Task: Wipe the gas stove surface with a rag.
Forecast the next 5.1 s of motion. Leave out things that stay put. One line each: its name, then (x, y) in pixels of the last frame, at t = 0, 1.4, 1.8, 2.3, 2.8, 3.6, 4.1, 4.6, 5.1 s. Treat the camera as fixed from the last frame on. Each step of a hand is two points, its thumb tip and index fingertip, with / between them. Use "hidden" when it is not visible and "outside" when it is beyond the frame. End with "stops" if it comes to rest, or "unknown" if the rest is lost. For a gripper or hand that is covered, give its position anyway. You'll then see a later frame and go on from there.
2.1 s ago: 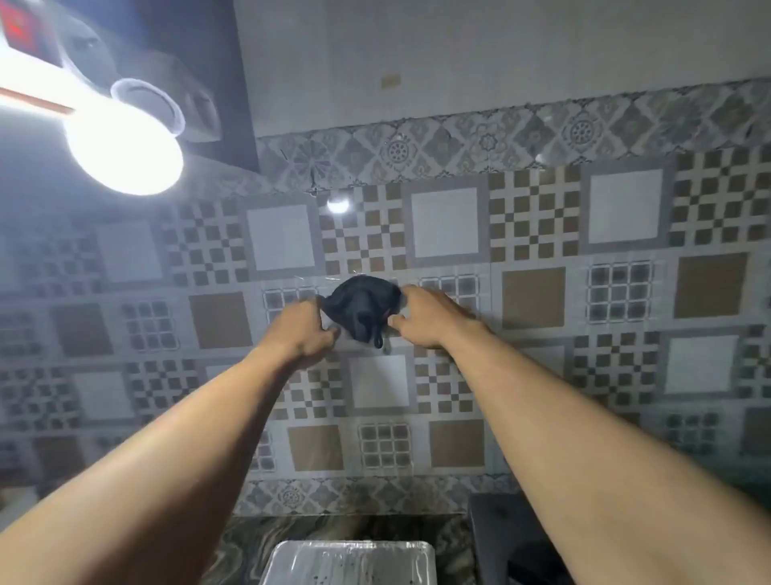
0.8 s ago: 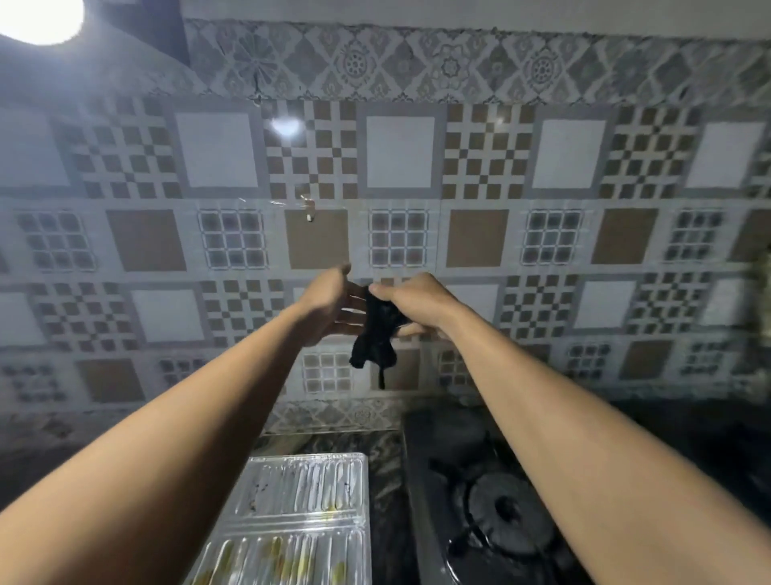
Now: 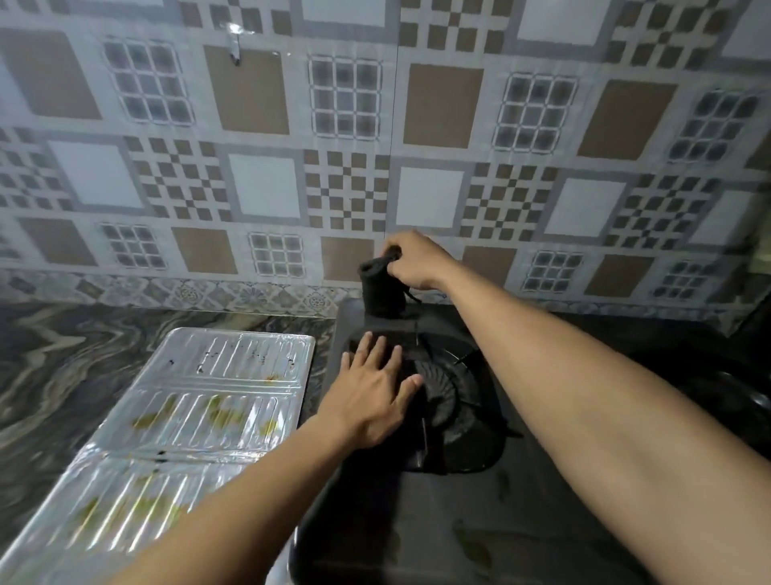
black cloth rag: (382, 288) (392, 306) (405, 305) (442, 308) (495, 306) (597, 336) (515, 358) (599, 378) (579, 422)
left hand: (416, 373)/(396, 341) (414, 370)/(380, 331) (416, 368)/(382, 328) (452, 366)/(412, 320) (469, 365)/(460, 327) (477, 374)/(468, 332) (476, 376)/(467, 336) (493, 391)/(470, 347) (494, 396)/(466, 353)
right hand: (397, 267)/(381, 264) (411, 314)/(380, 303) (419, 314)/(401, 295) (453, 320)/(435, 304) (501, 323)/(485, 304) (579, 351)/(584, 324) (516, 373)/(505, 351) (603, 395)/(601, 369) (584, 439)/(566, 410)

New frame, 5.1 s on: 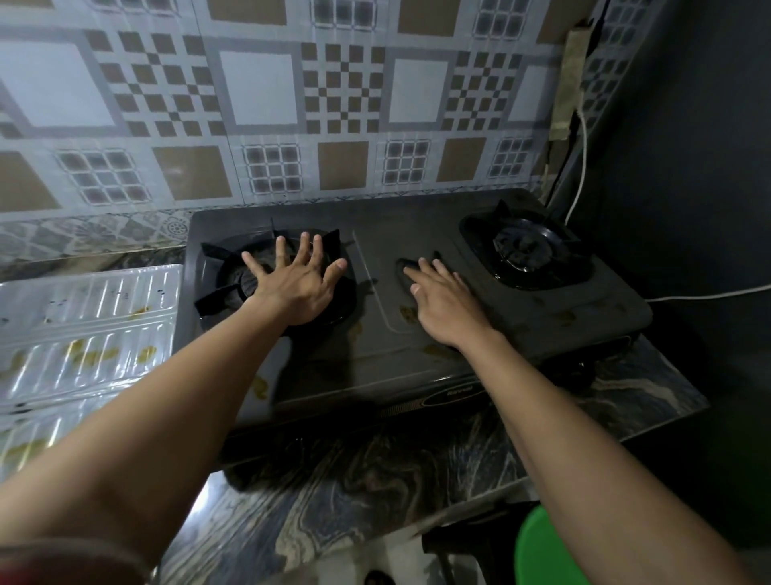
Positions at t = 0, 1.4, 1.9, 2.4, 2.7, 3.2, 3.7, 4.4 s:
black cloth rag: (416, 271) (493, 294) (519, 297) (602, 293) (610, 282) (604, 252) (557, 209) (480, 190)
left hand: (342, 263)/(319, 235) (446, 285)/(437, 257) (465, 293)/(450, 258) (462, 293)/(450, 257) (470, 291)/(448, 258) (471, 290)/(450, 256) (464, 289)/(443, 263) (440, 263)/(417, 231)
right hand: (418, 282)/(408, 266) (497, 311)/(494, 288) (519, 314)/(512, 296) (584, 305)/(586, 288) (602, 292)/(608, 277) (610, 258)/(594, 251) (562, 216)/(550, 207) (494, 192)/(477, 183)

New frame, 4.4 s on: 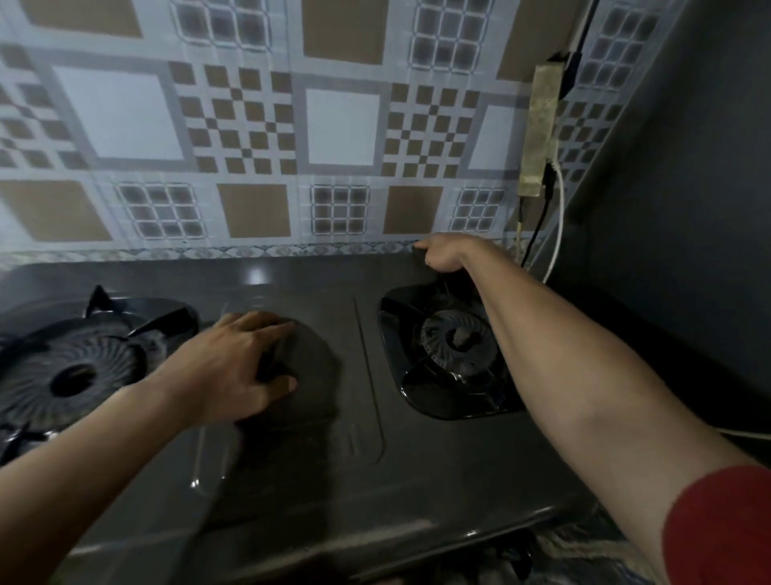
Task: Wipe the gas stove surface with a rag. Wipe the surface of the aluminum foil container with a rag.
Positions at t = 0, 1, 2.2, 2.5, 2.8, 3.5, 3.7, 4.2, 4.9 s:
black cloth rag: (420, 253) (335, 267) (183, 454) (69, 518) outside outside outside outside outside
left hand: (301, 379)/(298, 318) (286, 385)/(280, 317) (81, 411)/(111, 341) (40, 402)/(87, 340) (35, 405)/(92, 344) (42, 406)/(89, 343) (37, 408)/(87, 342) outside unknown
right hand: (435, 259)/(420, 244) (323, 303)/(329, 270) (162, 489)/(178, 445) (33, 562)/(78, 491) outside outside outside outside outside

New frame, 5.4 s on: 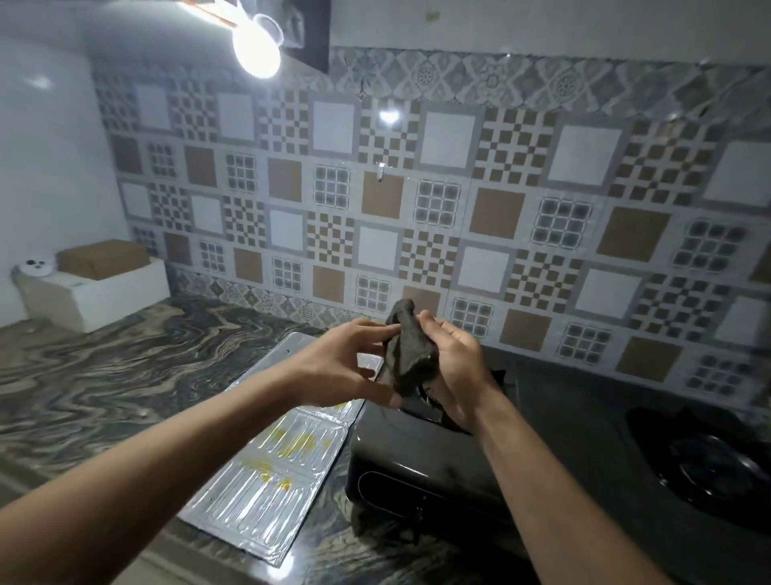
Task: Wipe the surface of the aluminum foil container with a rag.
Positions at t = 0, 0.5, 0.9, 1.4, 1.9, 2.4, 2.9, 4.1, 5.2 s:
black cloth rag: (408, 349) (388, 319) (355, 319) (297, 316) (283, 320) (284, 322) (294, 315) (300, 344) (311, 339)
left hand: (402, 399)/(419, 331) (397, 362)/(394, 294) (340, 299)/(346, 303) (287, 303)/(283, 306) (278, 302)/(270, 305) (276, 305)/(274, 309) (290, 301)/(293, 304) (270, 356)/(290, 334) (270, 358)/(290, 333)
right hand: (421, 313)/(403, 323) (396, 311)/(380, 294) (349, 306)/(348, 302) (307, 306)/(299, 302) (297, 313)/(293, 313) (297, 318)/(293, 309) (308, 309)/(303, 305) (298, 351)/(305, 341) (303, 343)/(310, 339)

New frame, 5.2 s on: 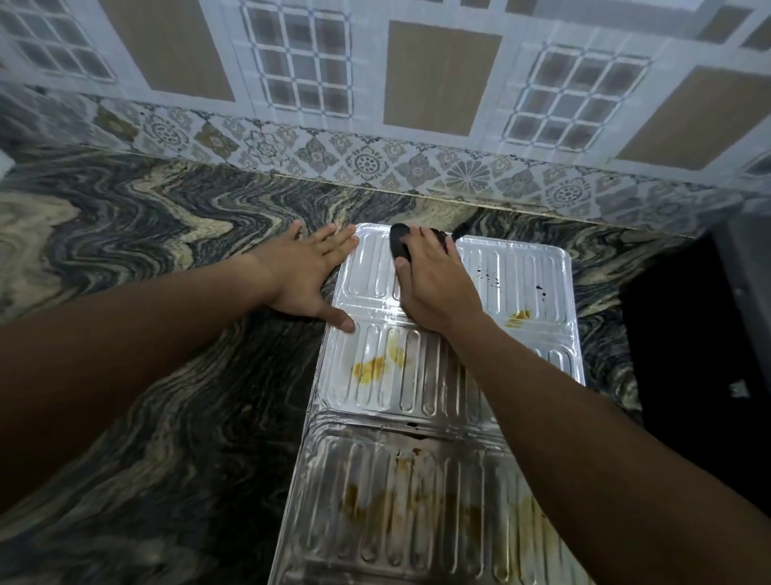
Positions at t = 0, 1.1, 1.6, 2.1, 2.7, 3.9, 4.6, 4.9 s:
black cloth rag: (413, 242) (537, 303) (510, 328) (422, 307) (471, 350) (537, 436) (359, 445) (362, 517)
left hand: (357, 326)/(358, 232) (361, 327)/(363, 235) (361, 349)/(367, 249) (323, 402)/(347, 275) (324, 405)/(346, 274) (324, 481)/(342, 329) (295, 502)/(334, 355) (294, 498)/(332, 354)
right hand: (402, 258)/(404, 238) (517, 318)/(537, 291) (487, 344)/(502, 314) (403, 331)/(411, 293) (468, 383)/(465, 337) (516, 468)/(531, 416) (340, 484)/(351, 427) (356, 561)/(356, 494)

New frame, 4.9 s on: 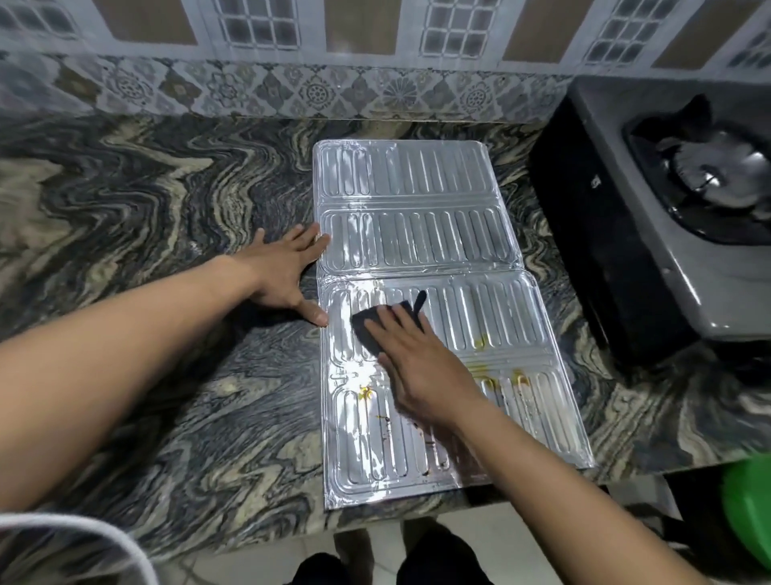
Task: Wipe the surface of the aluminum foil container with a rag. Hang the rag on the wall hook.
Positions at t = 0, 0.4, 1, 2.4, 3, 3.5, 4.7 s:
black cloth rag: (381, 323) (504, 288) (511, 300) (539, 373) (548, 416) (576, 426) outside
left hand: (329, 324)/(328, 233) (333, 325)/(345, 238) (345, 344)/(358, 270) (344, 341)/(356, 270) (445, 373)/(442, 327) (576, 444)/(544, 430) outside
right hand: (383, 350)/(372, 312) (498, 309)/(502, 278) (505, 323)/(510, 289) (531, 402)/(534, 361) (571, 402)/(526, 355) (573, 396)/(570, 385) outside

